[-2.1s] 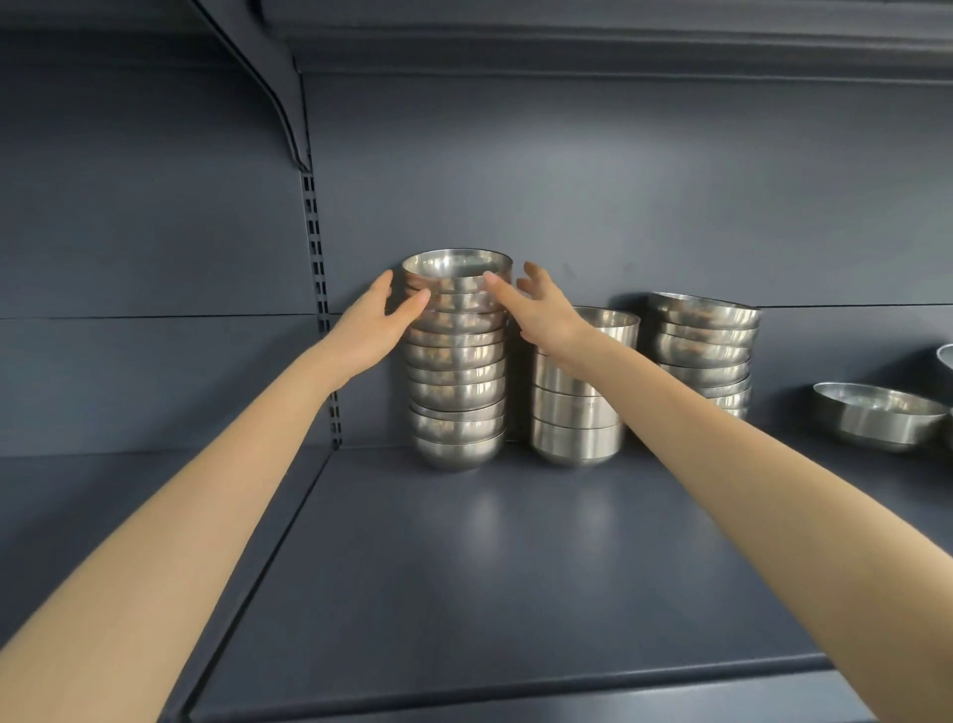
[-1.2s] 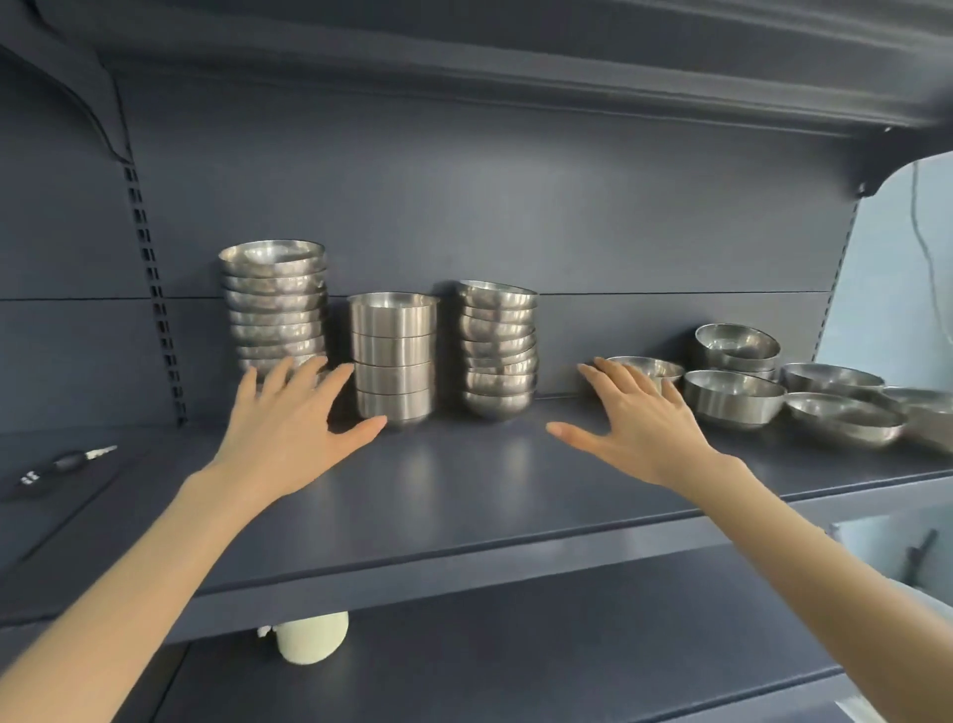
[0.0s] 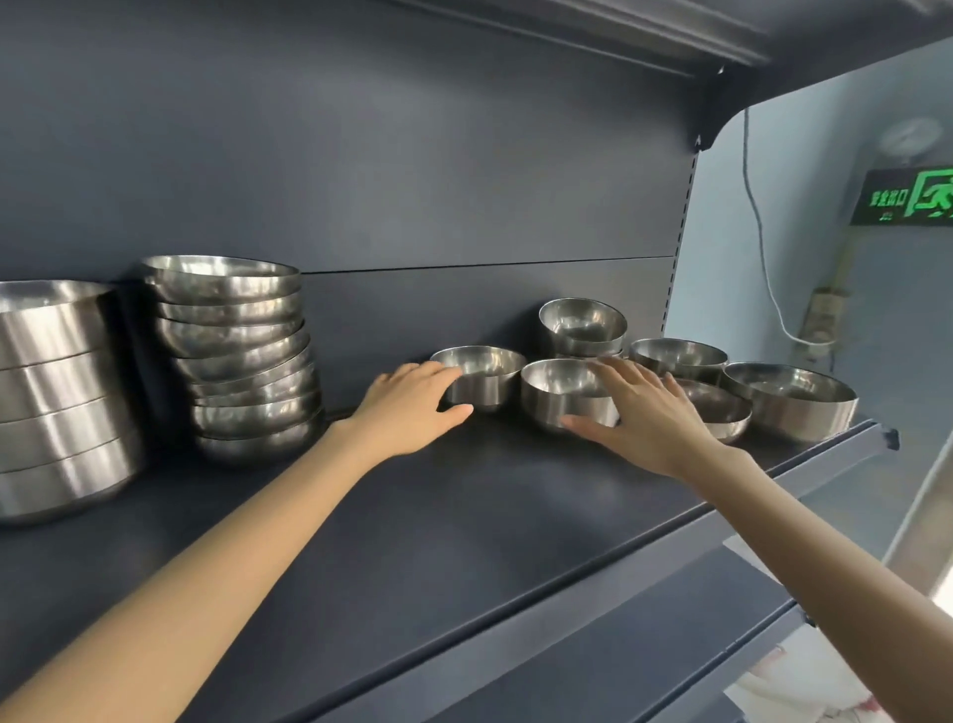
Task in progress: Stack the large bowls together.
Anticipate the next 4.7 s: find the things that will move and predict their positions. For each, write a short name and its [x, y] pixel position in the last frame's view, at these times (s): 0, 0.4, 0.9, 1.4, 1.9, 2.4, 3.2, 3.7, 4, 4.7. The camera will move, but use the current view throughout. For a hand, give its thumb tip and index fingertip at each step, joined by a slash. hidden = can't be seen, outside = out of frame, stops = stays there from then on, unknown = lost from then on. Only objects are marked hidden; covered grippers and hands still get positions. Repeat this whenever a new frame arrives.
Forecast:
large straight-sided steel bowl: [479, 376] [483, 374] [462, 392] [423, 409] [431, 413] [431, 413] [431, 413] [417, 428] [418, 428] [441, 416]
large straight-sided steel bowl: [566, 394] [566, 390] [569, 391] [520, 405] [516, 405] [528, 400] [405, 361] [398, 373] [403, 374] [433, 367]
left hand: [470, 403]/[462, 364] [474, 383]/[471, 383] [440, 406]/[437, 406] [372, 431]/[385, 433] [508, 462]/[464, 413] [524, 435]/[492, 410] [394, 375]/[371, 353] [385, 390]/[366, 374] [395, 399]/[372, 373] [430, 421]/[379, 375]
right hand: [560, 415]/[581, 354] [563, 401]/[560, 383] [557, 404]/[565, 400] [512, 420]/[523, 413] [521, 435]/[536, 353] [539, 424]/[546, 372] [413, 384]/[434, 336] [407, 398]/[423, 347] [414, 410]/[424, 356] [477, 412]/[490, 352]

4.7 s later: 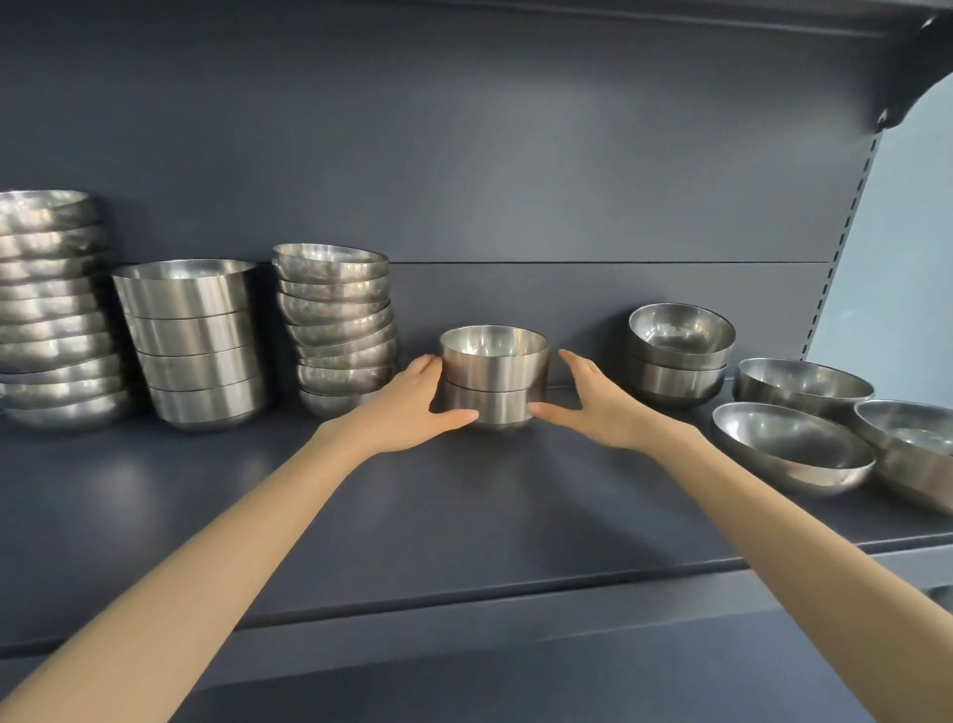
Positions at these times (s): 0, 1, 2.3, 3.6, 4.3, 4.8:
large straight-sided steel bowl: [681, 334] [681, 334] [681, 334] [681, 334] [677, 332] [680, 314]
shallow rounded steel bowl: [791, 447] [791, 447] [733, 445] [688, 426] [670, 420] [670, 420]
left hand: [477, 408]/[445, 360] [663, 472]/[639, 390] [705, 475]/[692, 442] [690, 402]/[638, 350] [641, 391]/[607, 365] [672, 343]/[615, 296]
right hand: [527, 407]/[559, 351] [748, 472]/[773, 408] [740, 487]/[789, 404] [775, 379]/[780, 360] [675, 364]/[684, 365] [698, 329]/[703, 325]

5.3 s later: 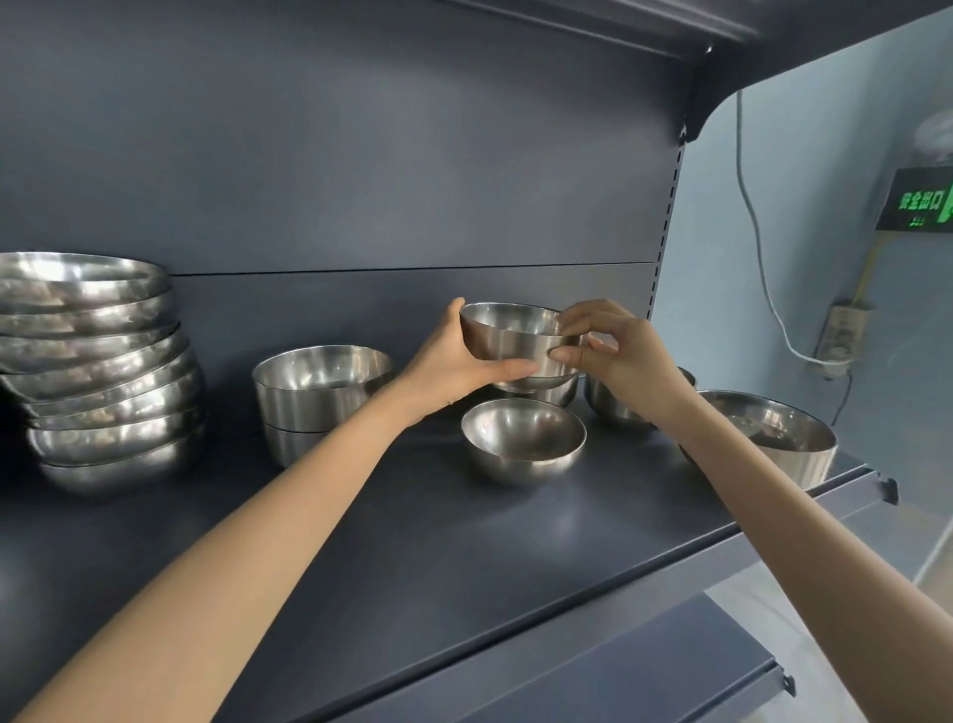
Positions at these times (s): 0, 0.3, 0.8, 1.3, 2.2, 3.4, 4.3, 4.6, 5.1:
large straight-sided steel bowl: [517, 338] [523, 324] [319, 291] [317, 336] [323, 345] [305, 340] stops
large straight-sided steel bowl: [774, 437] [774, 437] [774, 437] [774, 437] [774, 437] [774, 437] [774, 437] [774, 437] [739, 447]
shallow rounded steel bowl: [523, 438] [523, 438] [523, 438] [523, 438] [523, 438] [519, 439] [480, 428] [490, 434] [487, 439]
left hand: [533, 361]/[459, 293] [539, 362]/[460, 272] [331, 336]/[239, 238] [323, 372]/[254, 296] [316, 393]/[262, 339] [515, 471]/[443, 388] [509, 467]/[430, 397] [511, 484]/[447, 416] [517, 482]/[432, 397]
right hand: [546, 353]/[552, 337] [560, 347]/[573, 293] [357, 305]/[367, 268] [350, 344]/[360, 314] [332, 385]/[370, 326] [544, 448]/[562, 399] [507, 433]/[536, 395] [634, 411]/[636, 387] [766, 445]/[707, 408]

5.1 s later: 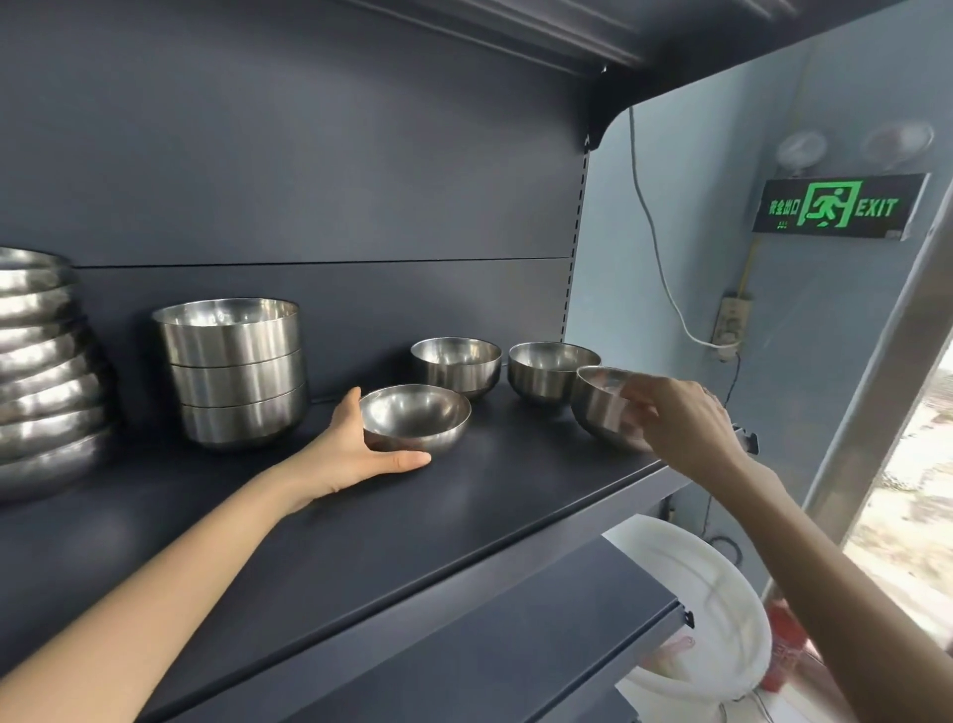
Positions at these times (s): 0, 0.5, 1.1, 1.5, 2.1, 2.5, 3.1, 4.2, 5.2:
large straight-sided steel bowl: [456, 365] [456, 365] [456, 365] [456, 365] [456, 365] [456, 365] [449, 379] [438, 353] [239, 279]
large straight-sided steel bowl: [614, 402] [482, 372] [365, 312] [422, 291] [458, 314] [465, 327] [448, 333] [442, 302] [229, 212]
left hand: [439, 451]/[361, 384] [476, 387]/[426, 312] [391, 302]/[382, 287] [443, 293]/[423, 260] [455, 341]/[447, 324] [456, 349]/[444, 335] [451, 352]/[416, 330] [444, 328]/[406, 288] [239, 233]/[194, 196]
right hand: [647, 407]/[602, 380] [519, 373]/[506, 361] [428, 282]/[424, 283] [461, 301]/[482, 268] [465, 340]/[475, 306] [472, 354]/[474, 330] [452, 361]/[459, 331] [448, 334]/[465, 296] [242, 240]/[271, 220]

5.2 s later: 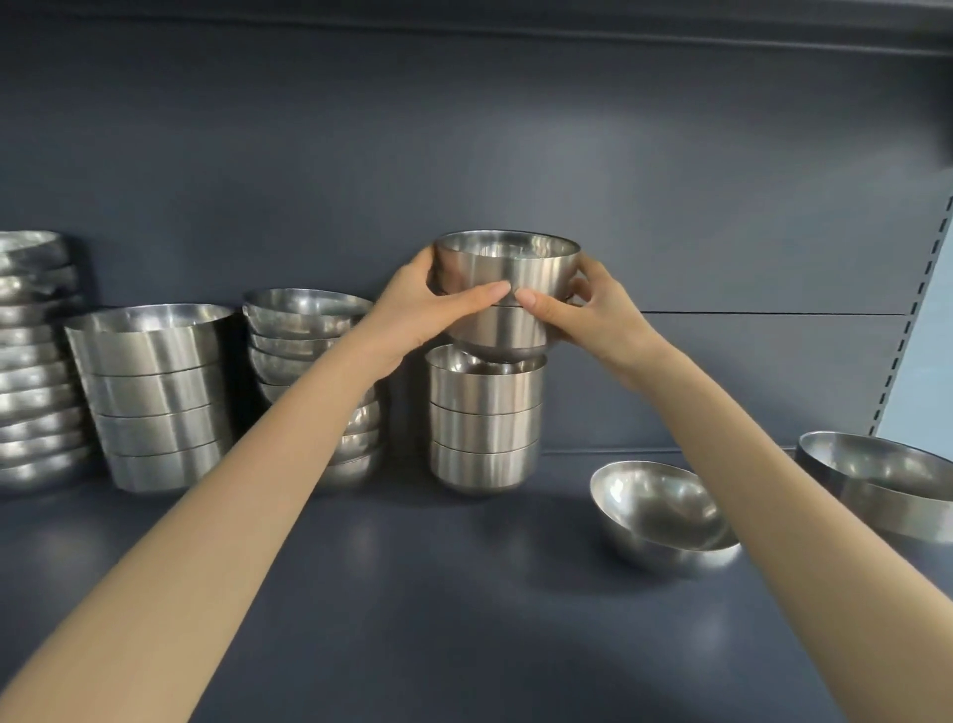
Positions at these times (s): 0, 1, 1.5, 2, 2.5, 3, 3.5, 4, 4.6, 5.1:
large straight-sided steel bowl: [500, 331] [487, 349] stops
large straight-sided steel bowl: [506, 267] [487, 301] stops
large straight-sided steel bowl: [882, 483] [882, 483] [882, 483] [882, 483] [882, 483] [890, 491] [900, 488] [886, 417] [666, 269] [504, 212]
left hand: [511, 288]/[474, 250] [486, 311]/[431, 270] [491, 420]/[447, 328] [562, 517]/[526, 388] [680, 565]/[633, 444] [702, 531]/[627, 409] [925, 521]/[785, 422] [915, 425]/[795, 384] [676, 266]/[611, 235] [486, 201]/[464, 187]
right hand: [514, 295]/[536, 272] [497, 324]/[516, 304] [535, 409]/[569, 318] [686, 529]/[707, 398] [804, 578]/[820, 460] [860, 533]/[936, 452] [897, 524]/[949, 477] [905, 430]/[896, 392] [676, 284]/[695, 237] [514, 213]/[544, 192]

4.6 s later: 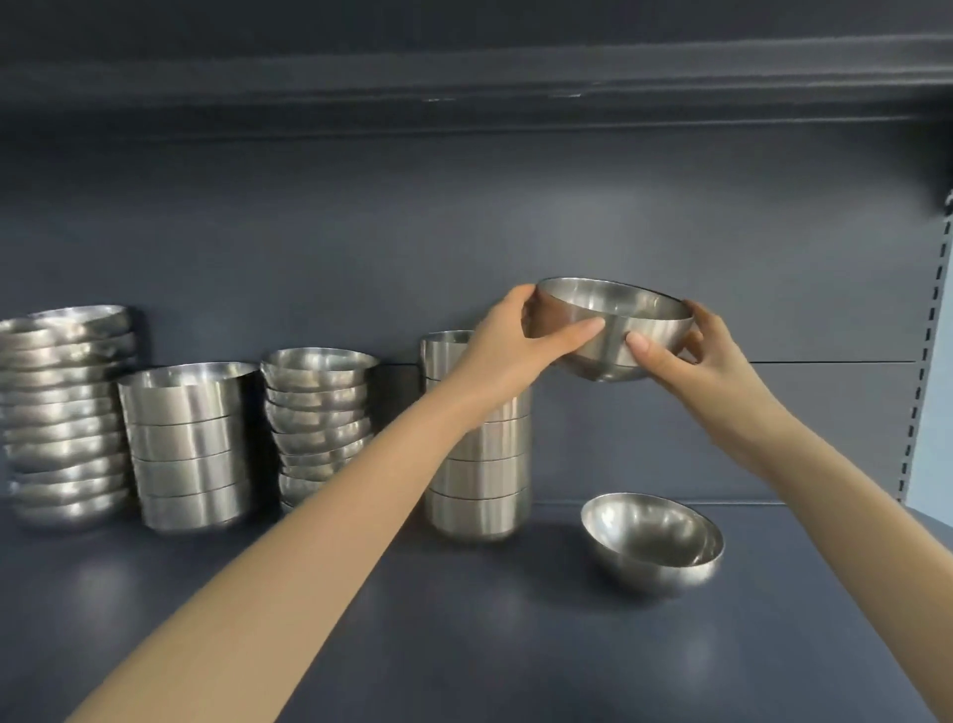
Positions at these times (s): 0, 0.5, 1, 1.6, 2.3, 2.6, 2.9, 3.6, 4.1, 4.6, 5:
large straight-sided steel bowl: [610, 325] [476, 280] [471, 315] stops
shallow rounded steel bowl: [652, 541] [652, 541] [652, 541] [652, 541] [652, 541] [652, 541] [642, 537] [549, 526] [345, 498] [271, 388] [297, 315]
left hand: [614, 323]/[570, 295] [457, 270]/[444, 258] [452, 311]/[445, 299] [452, 305]/[433, 300] [488, 462]/[453, 391] [587, 557]/[550, 484] [627, 575]/[584, 526] [534, 593]/[520, 487] [324, 554]/[316, 457] [243, 429]/[243, 356] [272, 325]/[282, 307]
right hand: [620, 338]/[653, 294] [480, 279]/[517, 258] [479, 321]/[508, 297] [481, 320]/[507, 309] [586, 413]/[600, 399] [647, 484]/[701, 459] [640, 564]/[667, 517] [549, 601]/[598, 485] [319, 563]/[424, 443] [252, 435]/[371, 357] [293, 335]/[351, 303]

